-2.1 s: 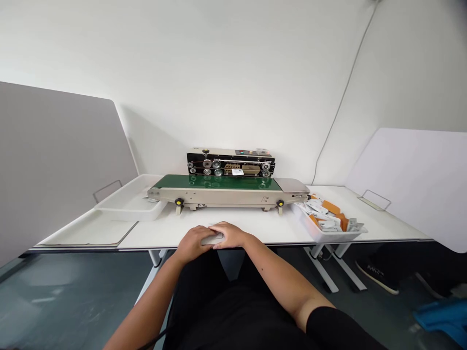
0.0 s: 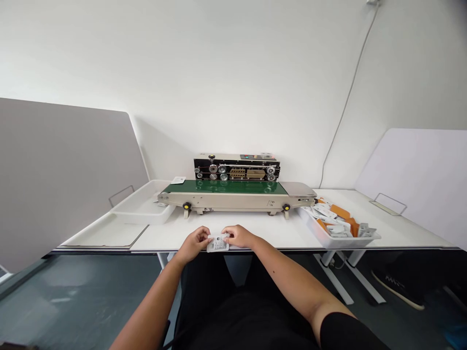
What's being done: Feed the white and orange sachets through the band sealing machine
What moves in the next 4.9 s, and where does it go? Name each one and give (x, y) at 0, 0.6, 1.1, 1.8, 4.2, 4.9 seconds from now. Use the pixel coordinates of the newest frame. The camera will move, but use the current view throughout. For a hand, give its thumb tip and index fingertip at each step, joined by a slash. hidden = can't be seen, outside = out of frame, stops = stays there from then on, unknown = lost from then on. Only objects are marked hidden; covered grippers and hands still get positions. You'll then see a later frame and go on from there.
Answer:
white sachet: (217, 243) (283, 176) (262, 178) (242, 179) (242, 179) hidden
right hand: (225, 241)/(222, 237) (284, 179)/(285, 176) (264, 177)/(267, 176) (315, 196)/(314, 198) (319, 217)/(318, 210) (314, 217)/(313, 211)

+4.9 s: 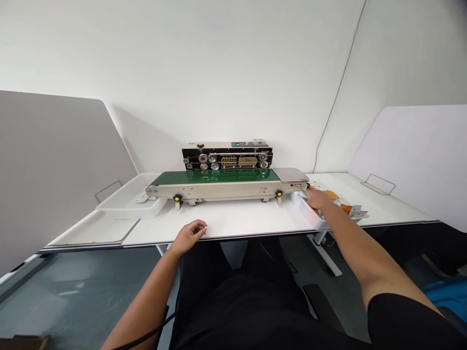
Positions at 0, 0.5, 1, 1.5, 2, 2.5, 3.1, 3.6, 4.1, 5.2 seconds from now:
bunch of white sachets: hidden hidden (318, 192) (336, 175) (214, 222) stops
white sachet: hidden hidden hidden hidden hidden hidden (203, 233) (201, 240) (183, 253) (256, 169)
left hand: (206, 229)/(206, 228) (206, 230)/(206, 229) (206, 231)/(206, 230) (206, 231)/(206, 230) (206, 228)/(205, 215) (212, 228)/(213, 216) (210, 232)/(208, 215) (210, 235)/(209, 230) stops
right hand: (305, 202)/(304, 195) (313, 199)/(306, 193) (317, 194)/(316, 190) (327, 178)/(333, 175) (224, 223)/(213, 220) (224, 217)/(217, 210) (218, 222)/(216, 219) (216, 230)/(215, 227) (218, 236)/(213, 233) (269, 171)/(270, 169)

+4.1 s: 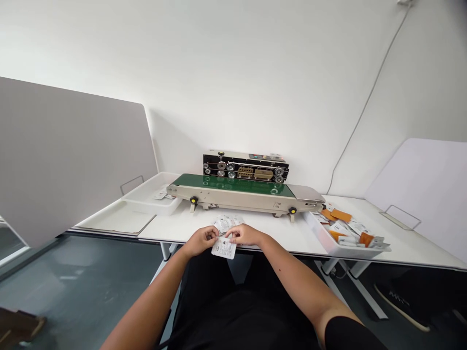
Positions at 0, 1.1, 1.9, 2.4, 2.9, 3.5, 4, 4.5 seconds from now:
white sachet: (224, 248) (278, 182) (249, 180) (225, 173) stops
white sachet: hidden hidden hidden hidden (224, 228) (236, 218) (231, 222) (229, 229)
left hand: (220, 238)/(218, 238) (217, 238)/(218, 236) (217, 239)/(218, 237) (218, 239)/(219, 237) (220, 237)/(220, 236) (224, 224)/(224, 218) (221, 223)/(220, 217) (221, 228)/(221, 222)
right hand: (230, 243)/(225, 238) (285, 185)/(286, 183) (268, 180)/(269, 176) (234, 232)/(228, 223) (234, 235)/(224, 224) (241, 218)/(237, 219) (234, 227)/(233, 214) (232, 231)/(230, 226)

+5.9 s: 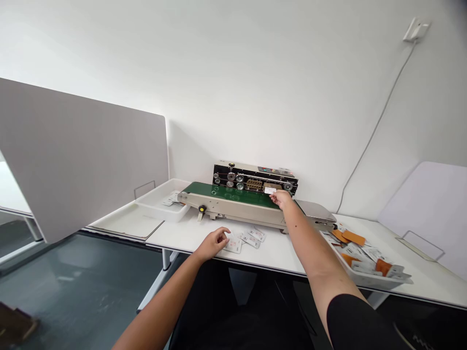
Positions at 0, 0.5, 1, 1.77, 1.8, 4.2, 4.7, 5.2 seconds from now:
white sachet: (270, 191) (254, 188) (254, 188) (254, 188) (254, 188) hidden hidden hidden
white sachet: hidden hidden hidden (240, 248) (240, 247) (284, 194) (271, 192) (305, 191)
right hand: (272, 190)/(274, 190) (245, 243)/(246, 230) (259, 233)/(253, 228) (233, 239)/(233, 242) (234, 238)/(234, 241) (282, 193)/(285, 192) (273, 192)/(276, 191) (305, 198)/(309, 193)

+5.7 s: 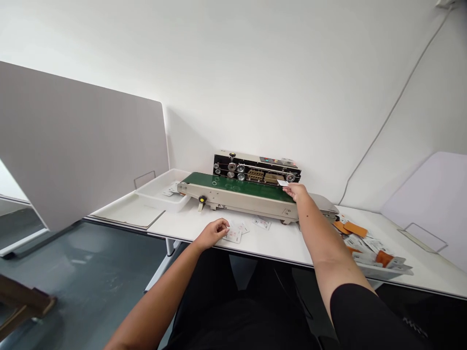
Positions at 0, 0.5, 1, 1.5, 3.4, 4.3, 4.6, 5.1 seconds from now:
white sachet: (283, 183) (266, 181) (266, 181) (266, 181) hidden hidden hidden hidden
white sachet: hidden (233, 236) (237, 230) (241, 238) (287, 184) (260, 179) stops
left hand: (229, 230)/(229, 229) (235, 247)/(240, 232) (227, 223)/(227, 222) (231, 233)/(234, 229) (228, 227)/(228, 226) (235, 246)/(239, 233) (233, 242)/(237, 231) (234, 236)/(234, 225)
right hand: (287, 183)/(289, 182) (240, 228)/(239, 214) (235, 237)/(233, 222) (238, 239)/(233, 228) (285, 181)/(287, 181) (236, 232)/(233, 225) (234, 236)/(232, 227) (238, 234)/(236, 221)

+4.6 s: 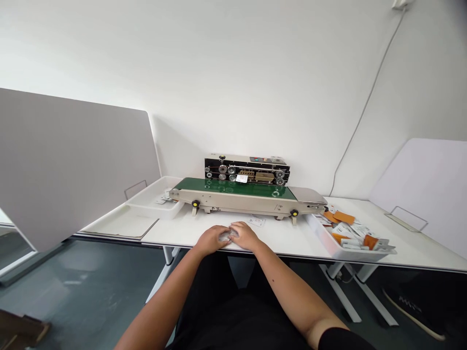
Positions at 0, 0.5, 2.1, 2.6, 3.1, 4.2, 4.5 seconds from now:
white sachet: (226, 235) (232, 229) hidden (273, 182) (256, 180) (230, 175) (230, 175)
white sachet: hidden hidden (219, 234) (219, 234) (219, 232) (223, 227) (230, 237)
left hand: (229, 243)/(232, 232) (229, 237)/(229, 226) (218, 228)/(218, 224) (219, 228)/(218, 225) (222, 231)/(222, 227) (222, 228)/(224, 222) (227, 237)/(229, 227)

